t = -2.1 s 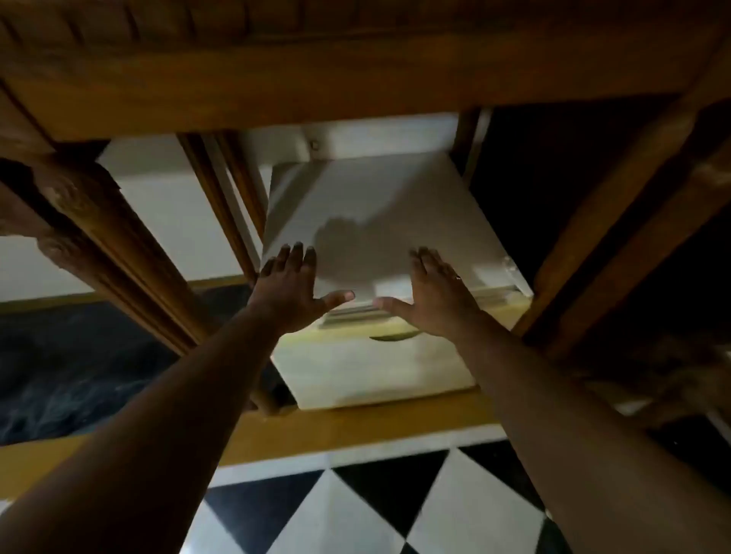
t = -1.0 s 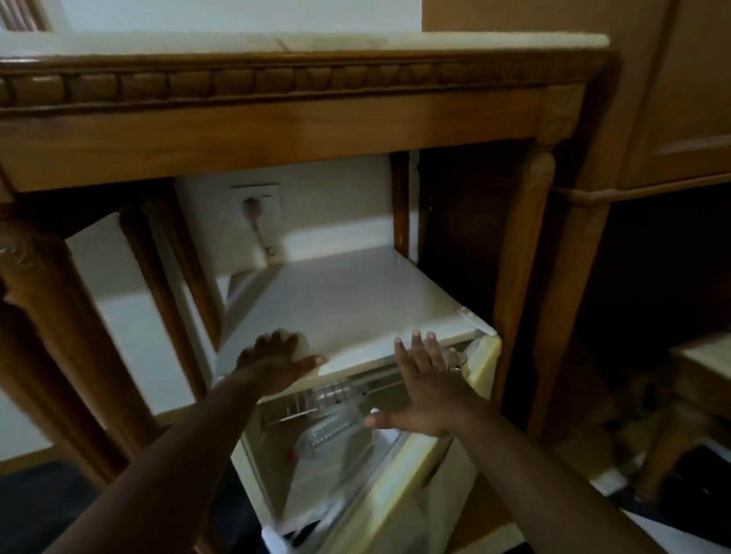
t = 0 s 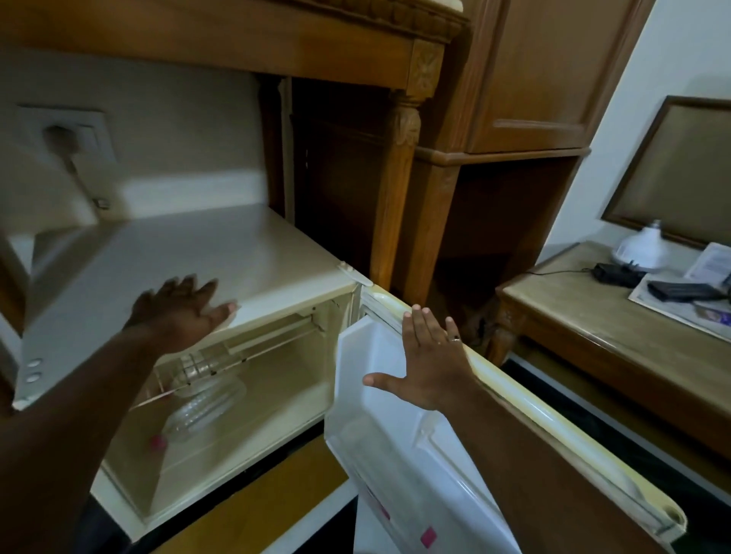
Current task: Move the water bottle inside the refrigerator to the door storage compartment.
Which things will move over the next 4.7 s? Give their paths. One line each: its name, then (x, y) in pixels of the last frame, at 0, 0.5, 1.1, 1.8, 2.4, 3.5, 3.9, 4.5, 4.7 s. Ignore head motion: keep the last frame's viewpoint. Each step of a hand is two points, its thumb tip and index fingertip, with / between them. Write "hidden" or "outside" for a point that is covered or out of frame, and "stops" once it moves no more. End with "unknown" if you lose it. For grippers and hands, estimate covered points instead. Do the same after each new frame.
cream mini refrigerator door: (480, 457) (492, 442) (486, 429) stops
clear water bottle with pink cap: (388, 491) (388, 491) (388, 491) (400, 471) (378, 421) (359, 410) stops
clear water bottle with pink cap: (203, 412) (203, 412) (203, 412) (203, 412) (203, 412) (203, 412) (203, 412) (202, 429) (212, 428)
right hand: (367, 376)/(409, 310) (374, 357)/(417, 305) (345, 388)/(362, 361) (418, 465)/(436, 485) (374, 422)/(398, 405) (280, 415)/(300, 398) (220, 422)/(205, 401) (225, 430)/(212, 413) (208, 442)/(198, 420)

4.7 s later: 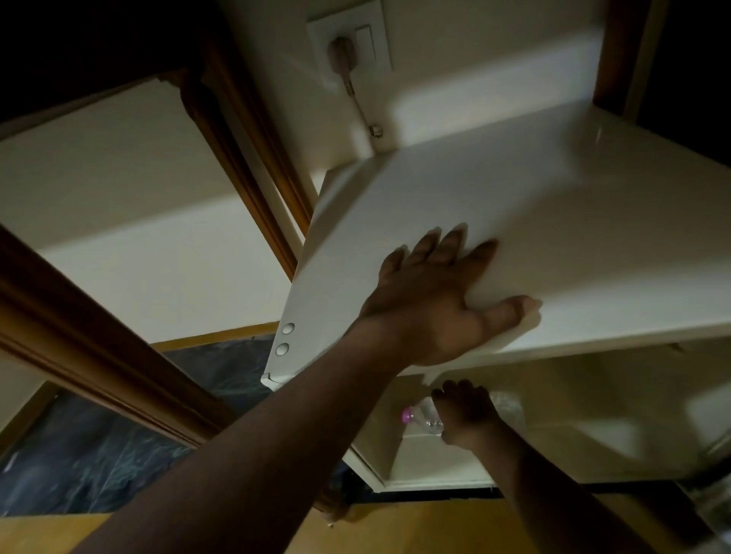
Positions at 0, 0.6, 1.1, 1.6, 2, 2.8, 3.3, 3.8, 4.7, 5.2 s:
clear water bottle with pink cap: (459, 414) (545, 516) outside outside outside outside stops
clear water bottle with pink cap: (444, 355) (444, 355) (444, 355) (444, 355) (444, 355) (444, 355) (457, 371) (469, 385) (458, 450) outside
left hand: (526, 300)/(495, 236) (527, 300)/(491, 235) (533, 308)/(491, 237) (505, 294)/(471, 234) (529, 298)/(492, 233) (530, 300)/(492, 232) unknown
right hand: (452, 432)/(445, 398) (528, 524)/(550, 482) outside outside outside (494, 432)/(516, 396) unknown

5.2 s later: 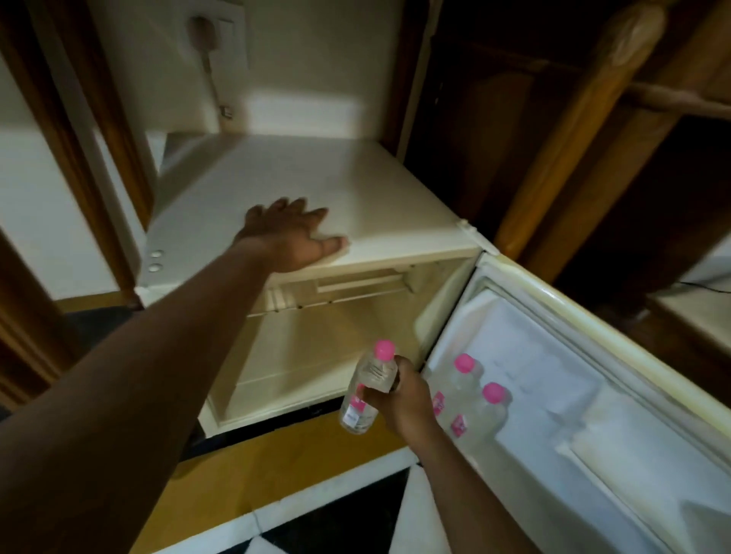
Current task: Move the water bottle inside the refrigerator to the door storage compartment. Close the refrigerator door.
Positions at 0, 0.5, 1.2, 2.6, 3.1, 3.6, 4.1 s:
cream mini refrigerator door: (583, 434) (583, 434) (583, 434) (576, 457) (477, 444) (334, 401) (333, 347)
clear water bottle with pink cap: (368, 388) (512, 451) (503, 459) (505, 468) hidden hidden hidden
left hand: (347, 239)/(322, 205) (345, 240)/(321, 206) (344, 239)/(322, 206) (341, 242)/(307, 212) (341, 237)/(307, 211) (277, 255)/(231, 228) (273, 256)/(224, 216)
right hand: (362, 388)/(371, 369) (488, 431)/(516, 412) (483, 451)/(514, 436) (584, 413)/(653, 363) (467, 445)/(506, 334) (352, 324)/(379, 267) (314, 271)/(336, 228)

